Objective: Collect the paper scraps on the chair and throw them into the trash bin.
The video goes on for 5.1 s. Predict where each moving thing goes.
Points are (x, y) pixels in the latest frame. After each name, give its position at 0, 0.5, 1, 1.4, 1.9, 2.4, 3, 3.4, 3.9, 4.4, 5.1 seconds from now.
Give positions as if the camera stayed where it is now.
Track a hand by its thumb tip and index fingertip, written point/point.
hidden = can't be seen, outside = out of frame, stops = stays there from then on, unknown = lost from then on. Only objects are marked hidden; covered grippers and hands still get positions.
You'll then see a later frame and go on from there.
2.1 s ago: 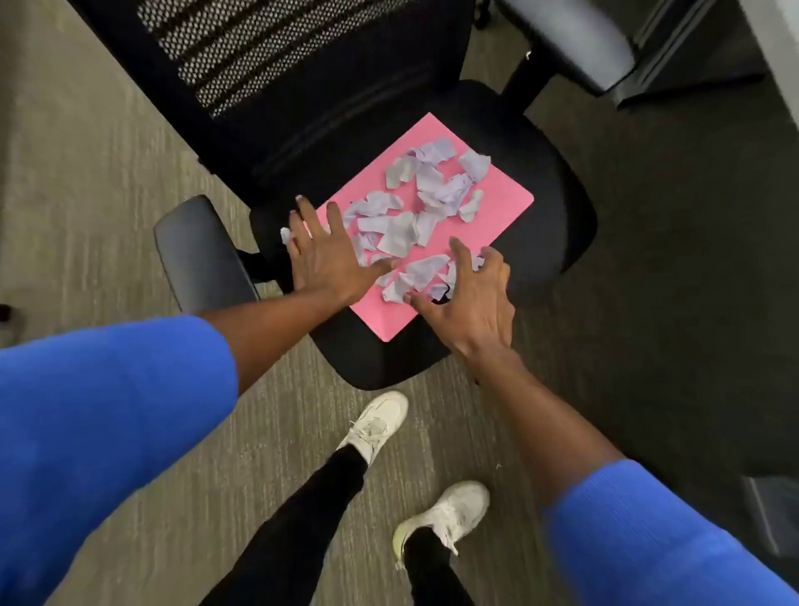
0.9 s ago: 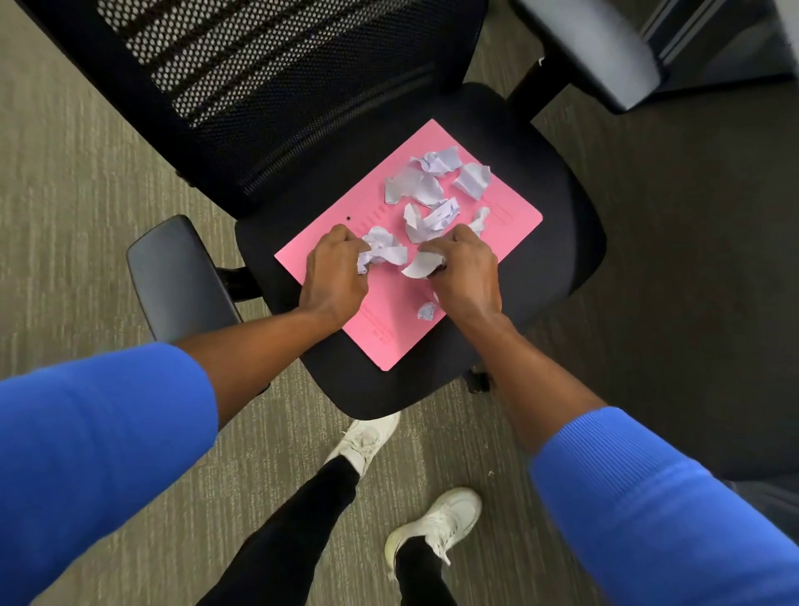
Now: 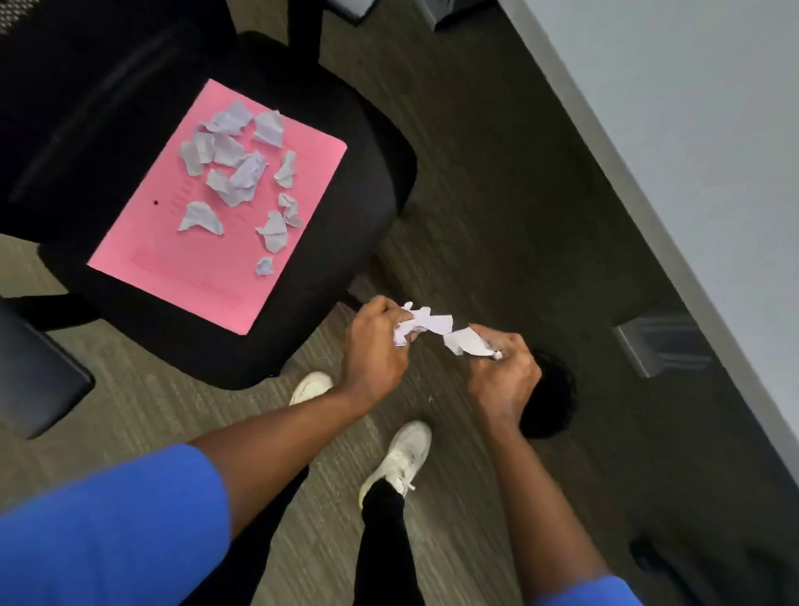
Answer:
bunch of white paper scraps: (421, 324) (536, 399) (543, 386) hidden hidden hidden hidden hidden hidden hidden hidden
bunch of white paper scraps: (471, 342) (553, 415) (547, 400) hidden hidden hidden hidden hidden hidden hidden hidden
bunch of white paper scraps: (201, 219) (201, 219) (201, 219) (201, 219) (201, 219) (201, 219) (241, 192) (258, 212) (289, 226) (436, 302) (538, 382)
bunch of white paper scraps: (245, 179) (245, 179) (245, 179) (245, 179) (245, 179) (245, 179) (265, 178) (276, 188) (335, 207) (474, 316) (558, 407)
left hand: (413, 333)/(413, 318) (524, 403)/(516, 392) (556, 406)/(540, 379) (545, 412)/(535, 415) (443, 303)/(437, 309) (292, 262)/(193, 206) (252, 219)/(212, 134) (225, 209)/(227, 200) (269, 230)/(267, 230) (425, 316)/(423, 309) (528, 398)/(527, 396)
right hand: (471, 344)/(470, 329) (547, 410)/(553, 408) (554, 413)/(558, 405) (563, 407)/(567, 396) (486, 299)/(496, 273) (278, 240)/(302, 155) (271, 219)/(238, 140) (272, 199)/(266, 187) (321, 215)/(317, 199) (469, 317)/(467, 328) (549, 410)/(553, 413)

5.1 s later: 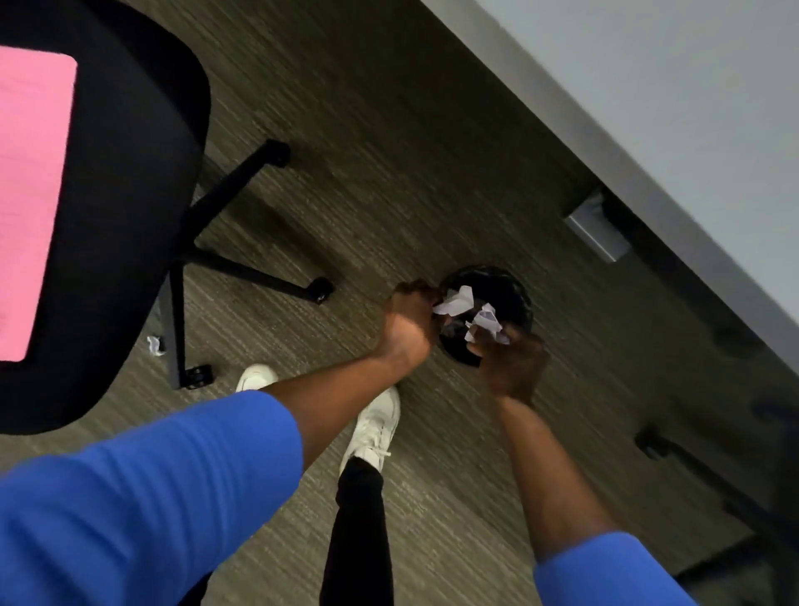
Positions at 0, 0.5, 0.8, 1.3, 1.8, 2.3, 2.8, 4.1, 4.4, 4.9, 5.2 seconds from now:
bunch of white paper scraps: (454, 302) (482, 317) (485, 310) hidden hidden hidden hidden hidden hidden hidden hidden
bunch of white paper scraps: (486, 324) (515, 320) (509, 314) hidden hidden hidden hidden hidden hidden hidden hidden
crumpled white paper scraps: outside outside outside outside outside outside outside (96, 182) (244, 214) (428, 300) (464, 316)
crumpled pale lilac paper scrap: outside outside outside outside outside outside outside (171, 193) (311, 254) (454, 315) (480, 327)
left hand: (439, 325)/(436, 323) (479, 329)/(473, 320) (483, 328)/(477, 313) (471, 340)/(464, 337) (342, 285)/(341, 292) outside outside (30, 209)/(44, 195) (200, 231)/(204, 222) (401, 305)/(402, 300) (459, 312)/(453, 309)
right hand: (474, 330)/(479, 332) (501, 323)/(508, 318) (498, 330)/(507, 321) (490, 334)/(499, 323) (410, 278)/(414, 257) (105, 162)/(99, 118) outside (144, 185)/(137, 177) (300, 249)/(302, 244) (452, 318)/(457, 313) (485, 326)/(492, 329)

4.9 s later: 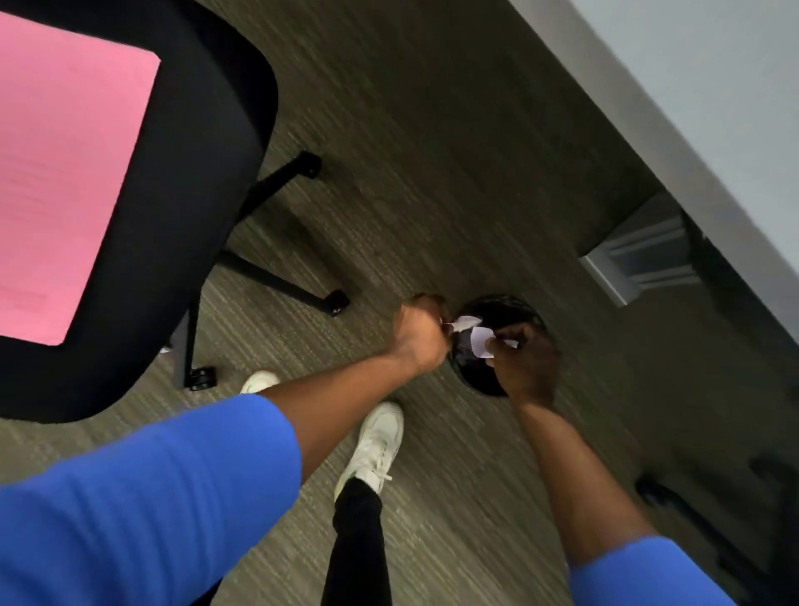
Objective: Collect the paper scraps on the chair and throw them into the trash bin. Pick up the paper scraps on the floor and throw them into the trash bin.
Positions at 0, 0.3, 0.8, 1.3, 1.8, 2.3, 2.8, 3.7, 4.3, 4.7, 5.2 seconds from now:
crumpled white paper scraps: (464, 324) (494, 343) hidden hidden hidden hidden hidden hidden hidden hidden hidden
crumpled pale lilac paper scrap: (487, 341) (509, 356) hidden hidden hidden hidden hidden hidden hidden hidden hidden
small white paper scrap: (167, 342) (167, 342) (167, 342) (167, 342) (167, 342) (167, 342) (167, 342) (150, 361) (188, 439) (314, 457) (497, 381)
left hand: (443, 326)/(442, 321) (494, 339)/(486, 336) (506, 362)/(489, 338) (458, 377)/(447, 377) (315, 427)/(312, 436) (145, 531)/(152, 526) (82, 513)/(76, 499) (100, 472)/(95, 465) (120, 531)/(115, 519) (209, 522)/(202, 509) (319, 501)/(307, 484)
right hand: (488, 344)/(493, 340) (516, 355)/(521, 360) (520, 362)/(525, 354) (480, 375)/(480, 374) (367, 390)/(366, 391) (191, 444)/(192, 443) (131, 403)/(132, 400) (149, 364)/(146, 364) (188, 445)/(181, 438) (311, 462)/(308, 452) (496, 390)/(485, 377)

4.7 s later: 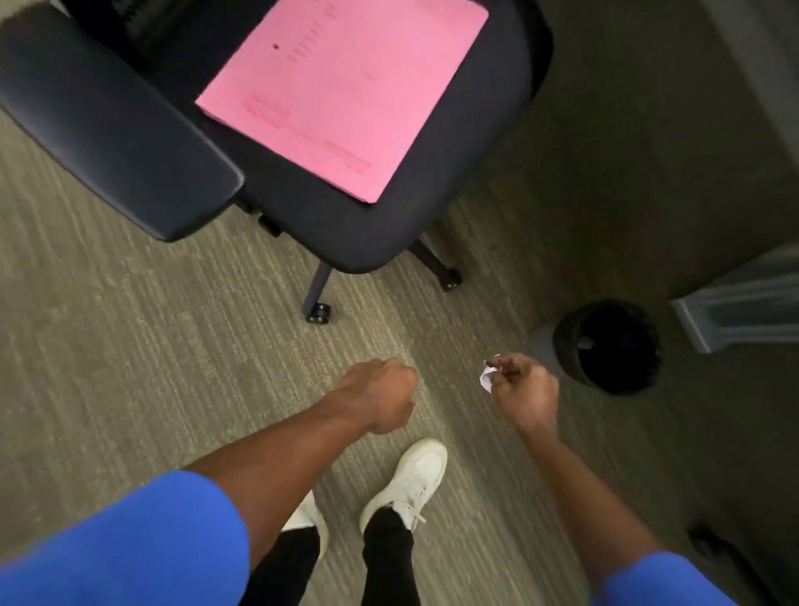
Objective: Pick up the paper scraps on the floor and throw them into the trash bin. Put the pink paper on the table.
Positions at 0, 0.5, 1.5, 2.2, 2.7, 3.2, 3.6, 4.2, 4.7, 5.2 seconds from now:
small white paper scrap: (488, 377) (663, 355) hidden hidden hidden hidden hidden hidden hidden hidden
pink paper: (350, 77) (350, 77) (350, 77) (379, 76) (394, 90) (513, 97) (759, 45) outside outside outside
left hand: (413, 398)/(399, 389) (506, 409)/(489, 395) (539, 238)/(522, 234) (347, 63)/(298, 14) (340, 53)/(304, 34) (447, 28)/(407, 16) outside outside outside outside
right hand: (489, 380)/(486, 370) (668, 361)/(655, 348) (567, 256)/(563, 244) (426, 109)/(457, 112) (452, 157)/(471, 136) (580, 205)/(608, 173) outside outside outside outside

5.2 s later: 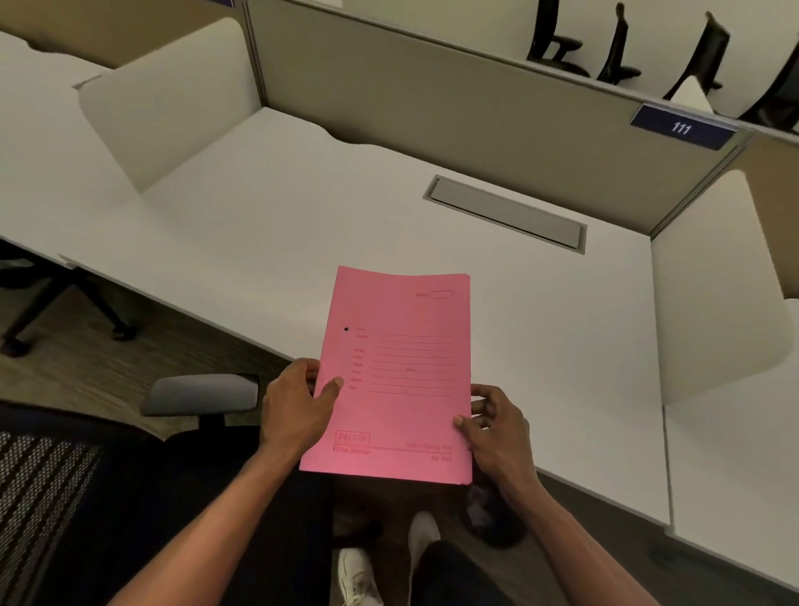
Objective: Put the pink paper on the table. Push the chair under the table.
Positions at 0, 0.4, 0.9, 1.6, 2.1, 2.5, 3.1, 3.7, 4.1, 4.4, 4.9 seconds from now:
pink paper: (396, 375) (378, 327) (381, 261) (382, 204) (387, 187) stops
left hand: (339, 378)/(322, 365) (326, 328)/(308, 321) (341, 258)/(326, 255) (362, 213)/(345, 205) (373, 203)/(354, 183) (373, 196)/(356, 176) (372, 185)/(362, 180) (348, 284)/(340, 292) (341, 380)/(332, 387) (331, 471)/(323, 475) (381, 588)/(368, 599)
right hand: (455, 413)/(468, 390) (433, 360)/(444, 341) (426, 290)/(429, 271) (411, 232)/(411, 222) (414, 209)/(418, 204) (412, 208)/(412, 206) (419, 220)/(419, 214) (412, 288)/(413, 282) (426, 387)/(429, 381) (443, 462)/(441, 450) (474, 565)/(469, 548)

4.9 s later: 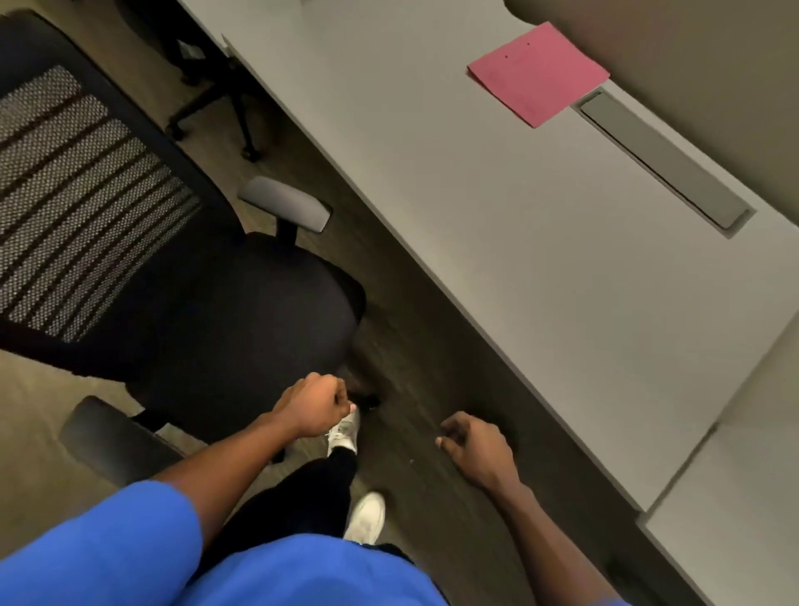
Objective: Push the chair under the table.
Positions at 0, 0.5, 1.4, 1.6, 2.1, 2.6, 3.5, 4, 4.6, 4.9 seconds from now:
black mesh office chair: (181, 306) (181, 306) (181, 306) (181, 306) (190, 299) (209, 292) (261, 302) (275, 332) (305, 356) (324, 346)
left hand: (354, 407)/(340, 410) (315, 498)/(297, 500) (26, 419)/(17, 414) outside outside outside outside outside (16, 336)/(52, 274) (61, 314)/(94, 256)
right hand: (437, 439)/(440, 427) (404, 518)/(410, 506) (159, 531)/(193, 485) (107, 529)/(146, 461) (109, 543)/(138, 472) (130, 543)/(171, 469) (24, 419)/(85, 371) outside/(44, 424) (140, 480)/(195, 488) (201, 448)/(243, 456)

